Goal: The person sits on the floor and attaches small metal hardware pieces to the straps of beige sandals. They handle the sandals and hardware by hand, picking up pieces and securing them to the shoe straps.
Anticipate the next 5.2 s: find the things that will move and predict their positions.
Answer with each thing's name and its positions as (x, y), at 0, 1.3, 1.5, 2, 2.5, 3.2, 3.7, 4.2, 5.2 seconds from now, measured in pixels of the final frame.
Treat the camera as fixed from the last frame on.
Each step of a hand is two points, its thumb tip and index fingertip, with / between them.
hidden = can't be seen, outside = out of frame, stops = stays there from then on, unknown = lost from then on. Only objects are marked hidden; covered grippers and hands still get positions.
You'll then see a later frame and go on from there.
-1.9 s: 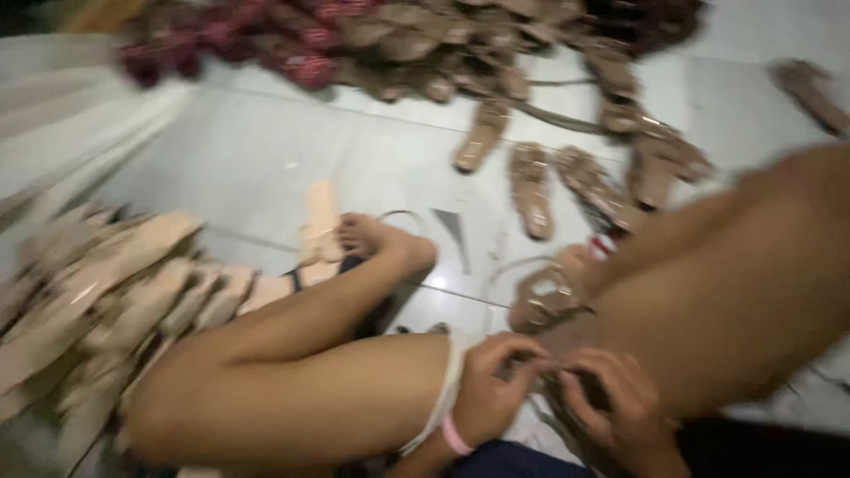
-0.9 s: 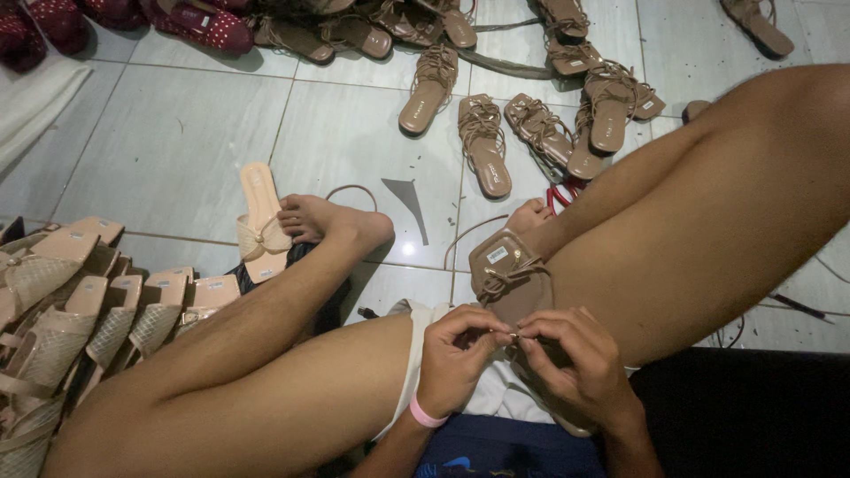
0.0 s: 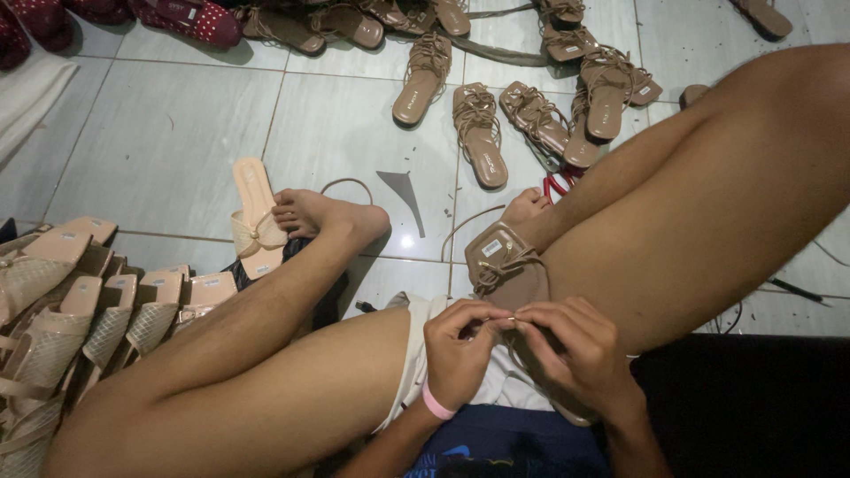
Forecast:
brown lace-up sandal: (526, 316) (523, 329) (525, 329) (521, 325) (521, 326) (470, 322) (395, 340) (425, 350) (428, 349)
left hand: (504, 322)/(505, 315) (498, 322)/(500, 314) (492, 322)/(494, 309) (490, 322)/(492, 313) (493, 319)/(495, 311) (445, 326)/(451, 312) (394, 367)/(398, 354) (420, 381)/(417, 354) (425, 370)/(432, 345)
right hand: (525, 330)/(527, 316) (517, 334)/(518, 311) (515, 345)/(516, 314) (514, 333)/(515, 316) (513, 333)/(511, 312) (680, 207)/(668, 187) (645, 196)/(673, 187) (674, 198)/(674, 194) (416, 132)/(422, 129)

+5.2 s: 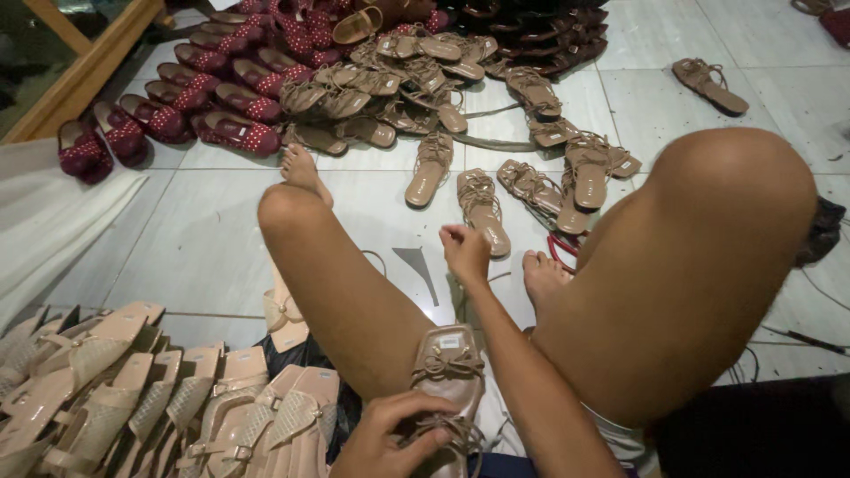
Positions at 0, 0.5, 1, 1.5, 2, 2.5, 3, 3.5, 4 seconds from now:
brown lace-up sandal: (445, 414) (435, 424) (441, 429) (436, 431) (442, 406) (492, 410) (499, 411) (507, 401) (508, 400)
small gold metal cord tip: hidden hidden hidden hidden hidden hidden (525, 414) (536, 400) (538, 389)
left hand: (443, 437)/(449, 410) (443, 469)/(434, 440) (464, 475)/(452, 444) (463, 473)/(451, 445) (449, 427)/(424, 396) (494, 430)/(502, 414) (500, 437)/(512, 423) (528, 423)/(517, 388) (534, 420)/(530, 395)
right hand: (424, 211)/(430, 208) (417, 236)/(418, 229) (411, 224)/(412, 222) (407, 226)/(410, 226) (388, 178)/(386, 192) (540, 389)/(542, 394) (541, 410)/(540, 397) (561, 418)/(548, 387) (564, 417)/(551, 377)

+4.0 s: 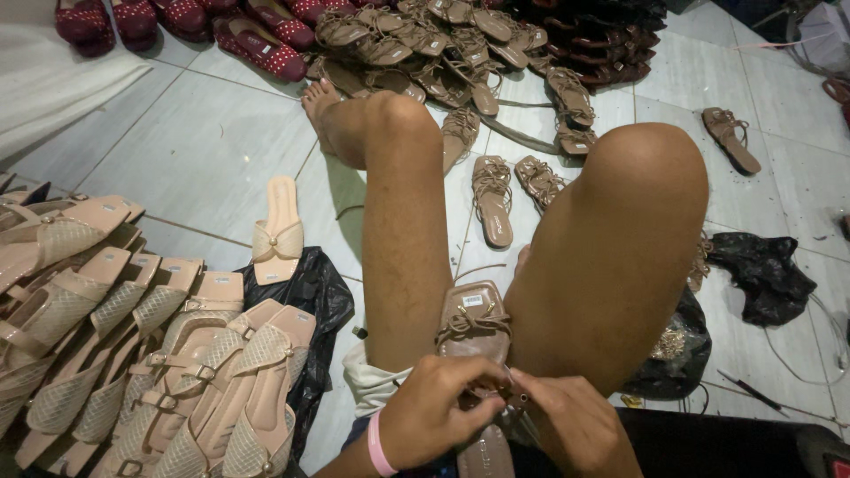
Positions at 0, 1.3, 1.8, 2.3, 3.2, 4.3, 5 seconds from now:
small gold metal cord tip: (509, 378) (497, 389) (501, 386) (504, 382) (499, 389) (501, 390) (480, 392)
left hand: (501, 405)/(503, 382) (491, 404)/(492, 390) (488, 395)/(490, 388) (486, 395)/(487, 390) (487, 416)/(486, 391) (491, 419)/(487, 387) (469, 401)/(470, 394)
right hand: (525, 410)/(525, 370) (506, 398)/(506, 382) (521, 393)/(520, 360) (516, 397)/(516, 379) (509, 400)/(506, 386) (508, 398)/(506, 383) (500, 407)/(489, 388)

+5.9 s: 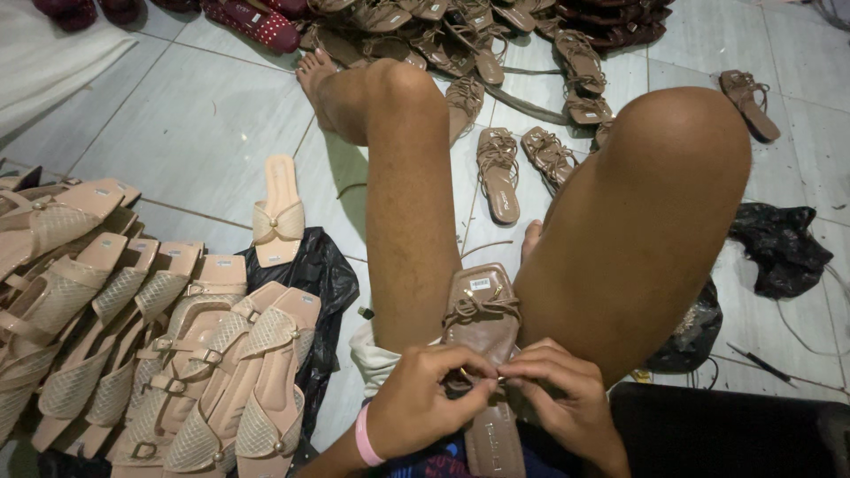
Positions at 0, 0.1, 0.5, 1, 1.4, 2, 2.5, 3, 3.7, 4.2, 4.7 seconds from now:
small gold metal cord tip: (501, 378) (500, 380) (493, 374) (494, 372) (503, 376) (498, 361) (493, 360) (493, 362) (488, 359) (488, 366) (493, 361)
left hand: (490, 388)/(491, 377) (487, 389)/(487, 378) (483, 387)/(482, 374) (477, 380)/(482, 376) (479, 383)/(484, 379) (471, 357)/(472, 356) (410, 353)/(400, 350) (412, 343)/(408, 328) (474, 383)/(473, 354) (481, 390)/(474, 365) (487, 390)/(487, 364)
right hand: (512, 379)/(505, 367) (508, 381)/(502, 367) (503, 378)/(500, 364) (506, 381)/(504, 367) (512, 378)/(513, 369) (510, 371)/(507, 361) (507, 367)/(503, 358) (506, 370)/(503, 360) (498, 369)/(502, 354) (498, 372)/(495, 359) (504, 363)/(501, 359)

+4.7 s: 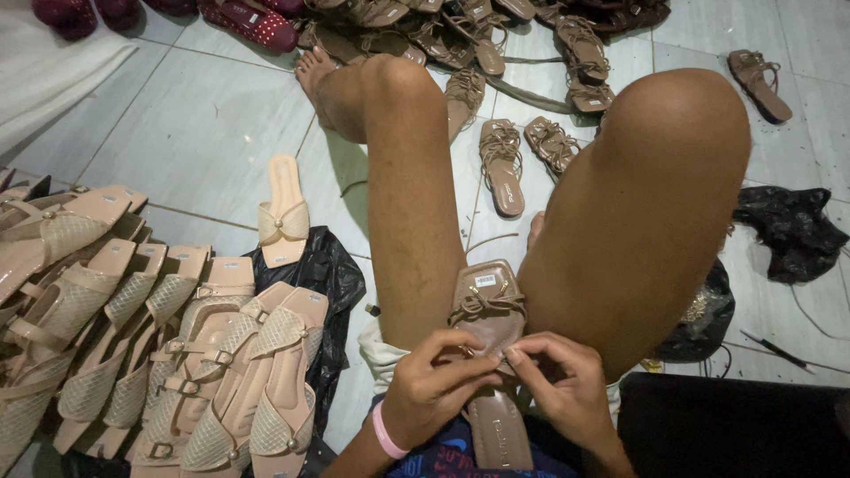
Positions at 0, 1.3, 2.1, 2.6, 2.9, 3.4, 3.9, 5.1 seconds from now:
small gold metal cord tip: (502, 355) (504, 367) (508, 383) (511, 387) (511, 390) (514, 404) (511, 421) (505, 407)
left hand: (497, 384)/(496, 357) (493, 379)/(500, 373) (499, 392)/(504, 385) (501, 395)/(505, 383) (502, 398)/(505, 392) (501, 411)/(505, 403) (496, 430)/(500, 420) (493, 419)/(499, 411)
right hand: (513, 356)/(510, 352) (509, 365)/(503, 364) (517, 379)/(508, 377) (518, 385)/(510, 379) (520, 387)/(509, 381) (517, 405)/(512, 395) (516, 424)/(514, 408) (518, 419)/(511, 400)

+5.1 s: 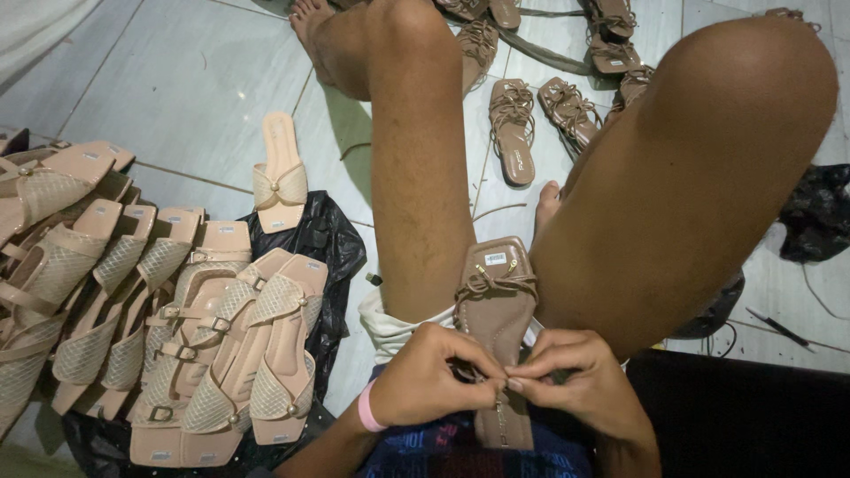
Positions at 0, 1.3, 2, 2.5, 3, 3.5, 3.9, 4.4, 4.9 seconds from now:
small gold metal cord tip: (506, 381) (504, 362) (507, 349) (499, 348) (501, 361) (502, 345) (503, 337) (509, 340) (514, 336)
left hand: (494, 394)/(500, 385) (492, 371)/(494, 350) (498, 359)/(497, 343) (491, 356)/(483, 328) (494, 367)/(496, 336) (489, 357)/(489, 340) (491, 350)/(488, 331) (492, 349)/(498, 335) (502, 345)/(499, 330)
right hand: (517, 391)/(512, 373) (514, 372)/(514, 356) (516, 364)/(517, 349) (509, 353)/(509, 344) (517, 360)/(511, 349) (515, 353)/(514, 334) (520, 346)/(518, 327) (531, 358)/(527, 331) (529, 345)/(530, 327)

